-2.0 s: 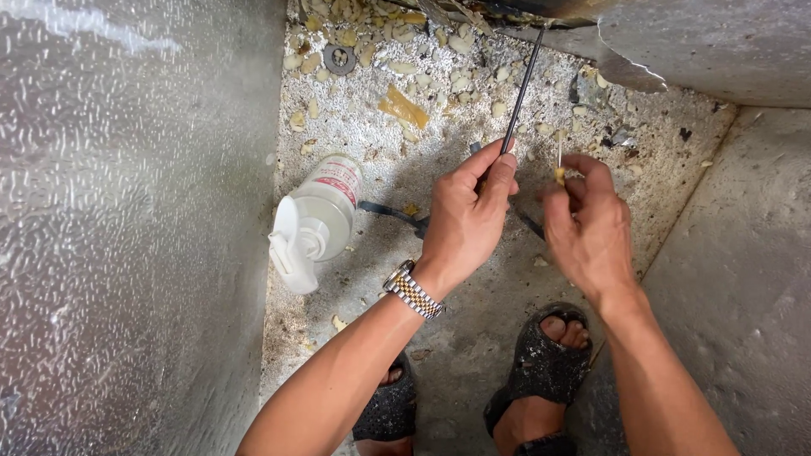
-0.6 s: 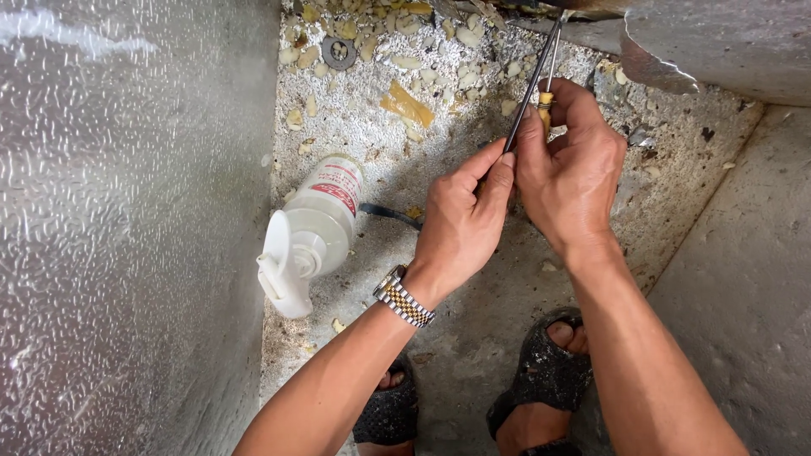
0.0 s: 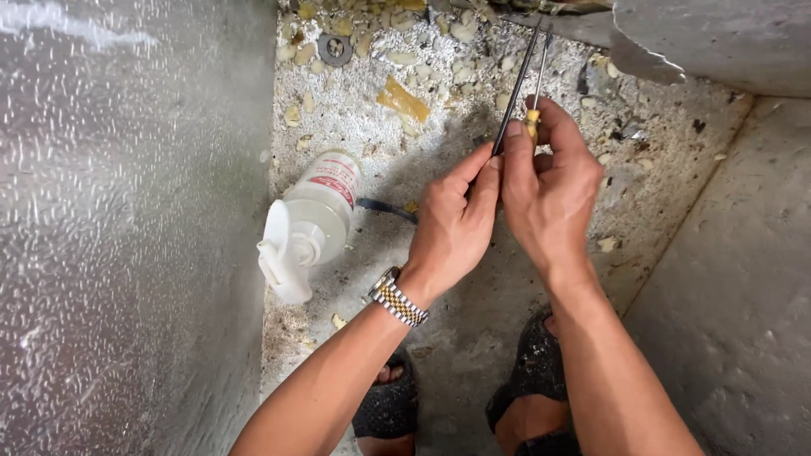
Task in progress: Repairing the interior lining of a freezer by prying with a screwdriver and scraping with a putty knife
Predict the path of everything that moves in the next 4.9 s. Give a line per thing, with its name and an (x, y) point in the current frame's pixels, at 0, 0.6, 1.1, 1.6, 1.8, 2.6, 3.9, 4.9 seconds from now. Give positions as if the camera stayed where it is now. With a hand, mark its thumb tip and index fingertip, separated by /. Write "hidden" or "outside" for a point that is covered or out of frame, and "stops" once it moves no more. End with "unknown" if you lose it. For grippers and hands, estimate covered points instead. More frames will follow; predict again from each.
long dark-shafted screwdriver with yellow handle: (495, 149) (506, 143) (505, 134) (494, 129) (496, 128) (495, 144) (498, 133) (493, 138)
small yellow and blue screwdriver: (532, 117) (547, 102) (546, 101) (543, 95) (540, 94) (535, 109) (564, 86) (573, 78)
left hand: (498, 165)/(507, 137) (503, 161)/(516, 133) (496, 154)/(509, 122) (494, 142)/(494, 117) (494, 143)/(498, 114) (493, 160)/(508, 128) (503, 147)/(515, 125) (496, 154)/(512, 135)
right hand: (520, 129)/(529, 103) (533, 111)/(544, 88) (530, 110)/(545, 85) (527, 100)/(541, 82) (522, 99)/(538, 79) (523, 119)/(531, 93) (554, 89)/(560, 61) (568, 94)/(579, 62)

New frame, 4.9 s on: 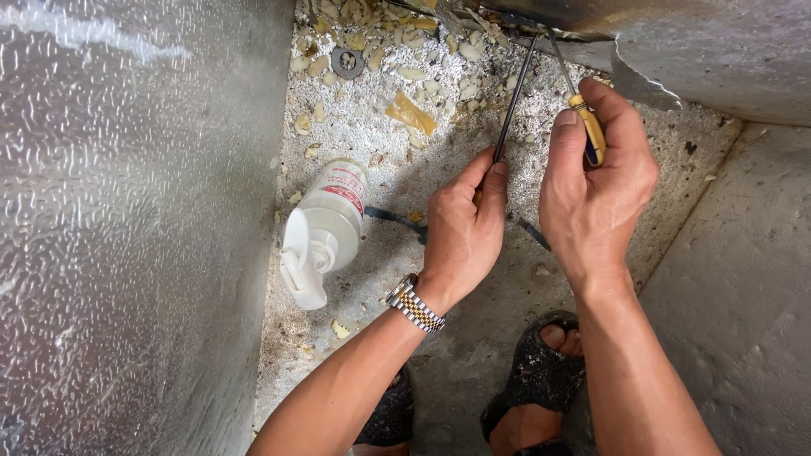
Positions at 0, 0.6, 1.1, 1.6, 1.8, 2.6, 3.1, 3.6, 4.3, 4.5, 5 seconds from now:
left hand: (501, 169)/(516, 152) (504, 167)/(513, 141) (503, 167)/(517, 146) (502, 170)/(513, 152) (500, 171)/(509, 154) (501, 171)/(503, 151) (504, 166)/(500, 146) (503, 167)/(505, 147) (502, 166)/(511, 148) (501, 166)/(507, 148) (502, 167)/(504, 147)

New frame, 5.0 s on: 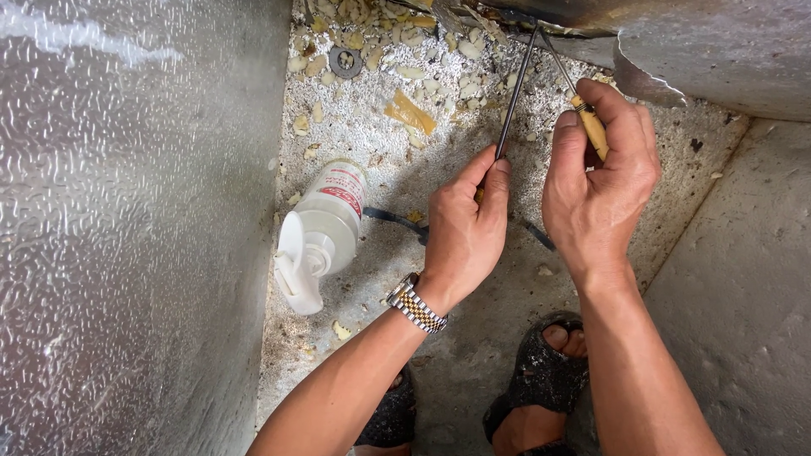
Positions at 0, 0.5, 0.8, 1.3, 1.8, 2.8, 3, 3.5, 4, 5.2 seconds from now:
long dark-shafted screwdriver with yellow handle: (499, 152) (498, 152) (495, 161) (500, 158) (496, 161) (496, 169) (494, 172) (491, 188) (497, 190) (487, 169)
small yellow and blue screwdriver: (578, 101) (576, 100) (577, 155) (575, 105) (579, 92) (581, 84) (579, 70) (587, 84) (590, 84) (574, 99)
left hand: (502, 168)/(504, 148) (503, 167)/(509, 146) (495, 178)/(505, 161) (502, 177)/(509, 156) (502, 176)/(513, 159) (502, 184)/(513, 164) (501, 187)/(511, 167) (494, 202)/(512, 185) (502, 201)/(509, 171) (492, 179)/(494, 150)
right hand: (575, 118)/(580, 86) (574, 115)/(579, 83) (575, 167)/(573, 144) (573, 122)/(573, 96) (579, 100)/(579, 74) (584, 93)/(576, 75) (580, 75)/(579, 56) (589, 89)/(582, 76) (592, 90)/(586, 73) (577, 114)/(569, 91)

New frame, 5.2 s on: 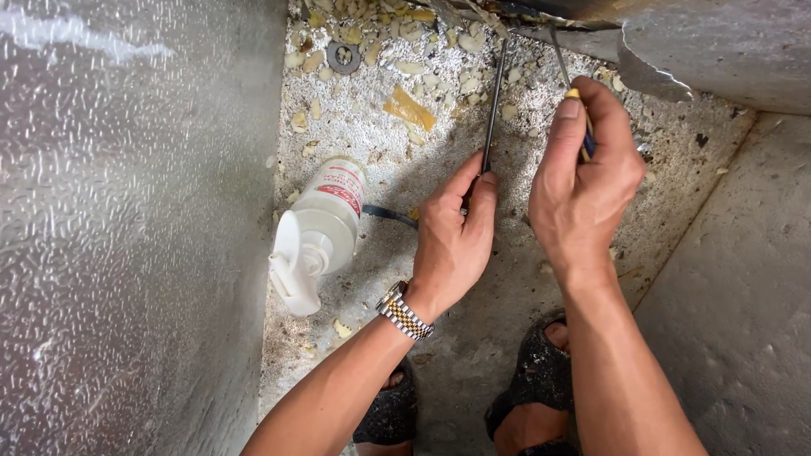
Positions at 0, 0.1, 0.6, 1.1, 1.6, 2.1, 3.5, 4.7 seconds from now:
long dark-shafted screwdriver with yellow handle: (485, 166) (485, 170) (485, 171) (485, 172) (486, 174) (483, 172) (470, 187) (468, 197)
small yellow and blue screwdriver: (573, 94) (566, 93) (571, 92) (570, 95) (558, 80) (564, 98) (548, 96) (538, 98)
left hand: (490, 177)/(492, 146) (489, 181)/(501, 151) (488, 184)/(499, 153) (489, 184)/(497, 153) (489, 187)/(496, 158) (489, 184)/(489, 153) (474, 198)/(485, 187) (473, 211)/(479, 193)
right hand: (576, 109)/(568, 85) (569, 103)/(567, 80) (573, 102)/(573, 79) (568, 106)/(573, 82) (558, 94)/(560, 70) (564, 112)/(569, 88) (540, 108)/(545, 85) (530, 107)/(529, 86)

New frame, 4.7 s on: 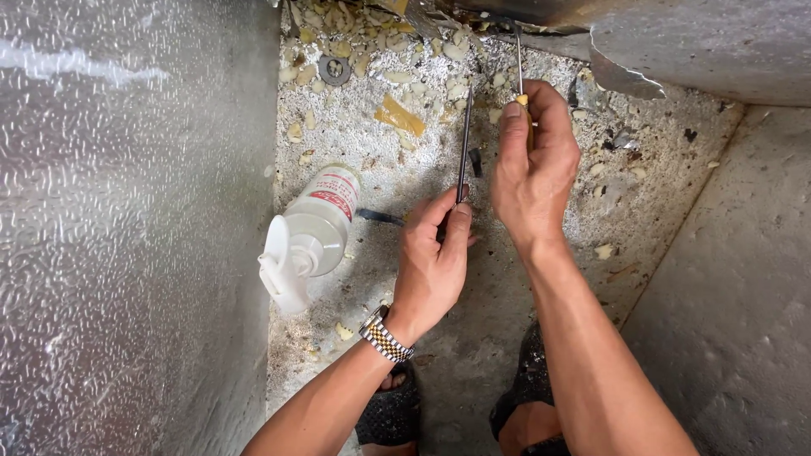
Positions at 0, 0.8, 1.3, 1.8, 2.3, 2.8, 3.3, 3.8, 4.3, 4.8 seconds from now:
long dark-shafted screwdriver with yellow handle: (460, 198) (471, 205) (485, 171) (487, 184) (465, 205) (471, 197) (464, 187) (459, 194) (457, 198) (466, 189)
small yellow and blue screwdriver: (522, 100) (572, 146) (541, 141) (519, 113) (500, 118) (516, 111) (512, 89) (508, 111) (525, 115) (552, 97)
left hand: (464, 211)/(471, 194) (472, 218)/(488, 212) (490, 186)/(497, 167) (483, 192)/(491, 177) (464, 215)/(479, 199) (468, 206)/(483, 188) (461, 194)/(474, 173) (457, 202)/(468, 177) (452, 204)/(462, 185) (464, 196)/(471, 176)
right hand: (514, 109)/(513, 89) (572, 158)/(562, 143) (535, 150)/(532, 179) (515, 122)/(493, 127) (499, 126)/(473, 131) (519, 115)/(492, 116) (513, 90)/(482, 90) (503, 115)/(479, 119) (527, 127)/(504, 140) (546, 103)/(541, 88)

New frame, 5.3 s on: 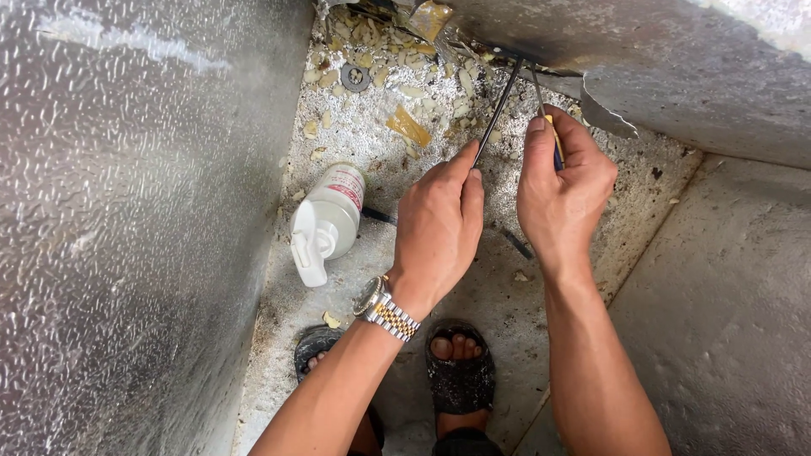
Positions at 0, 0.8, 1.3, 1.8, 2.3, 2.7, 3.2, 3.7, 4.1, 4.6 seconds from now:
long dark-shafted screwdriver with yellow handle: (474, 165) (485, 264) (480, 257) (480, 259) (493, 265) stops
small yellow and blue screwdriver: (547, 119) (547, 208) (583, 152) (557, 113) (565, 101) (560, 99) (564, 97) (566, 95) (564, 88) (561, 95)
left hand: (470, 167)/(473, 137) (485, 273)/(483, 257) (491, 277)/(484, 256) (486, 275)/(480, 251) (493, 272)/(489, 263) (482, 280)/(490, 269) (494, 267)/(489, 258) (494, 260)/(486, 255) (493, 260)/(492, 241) (496, 270)/(492, 260)
right hand: (546, 121)/(537, 111) (539, 213)/(558, 200) (578, 166)/(601, 151) (563, 121)/(565, 106) (564, 110)/(568, 98) (559, 105)/(561, 97) (564, 101)/(562, 96) (570, 100)/(564, 93) (570, 95)/(556, 93) (564, 101)/(562, 88)

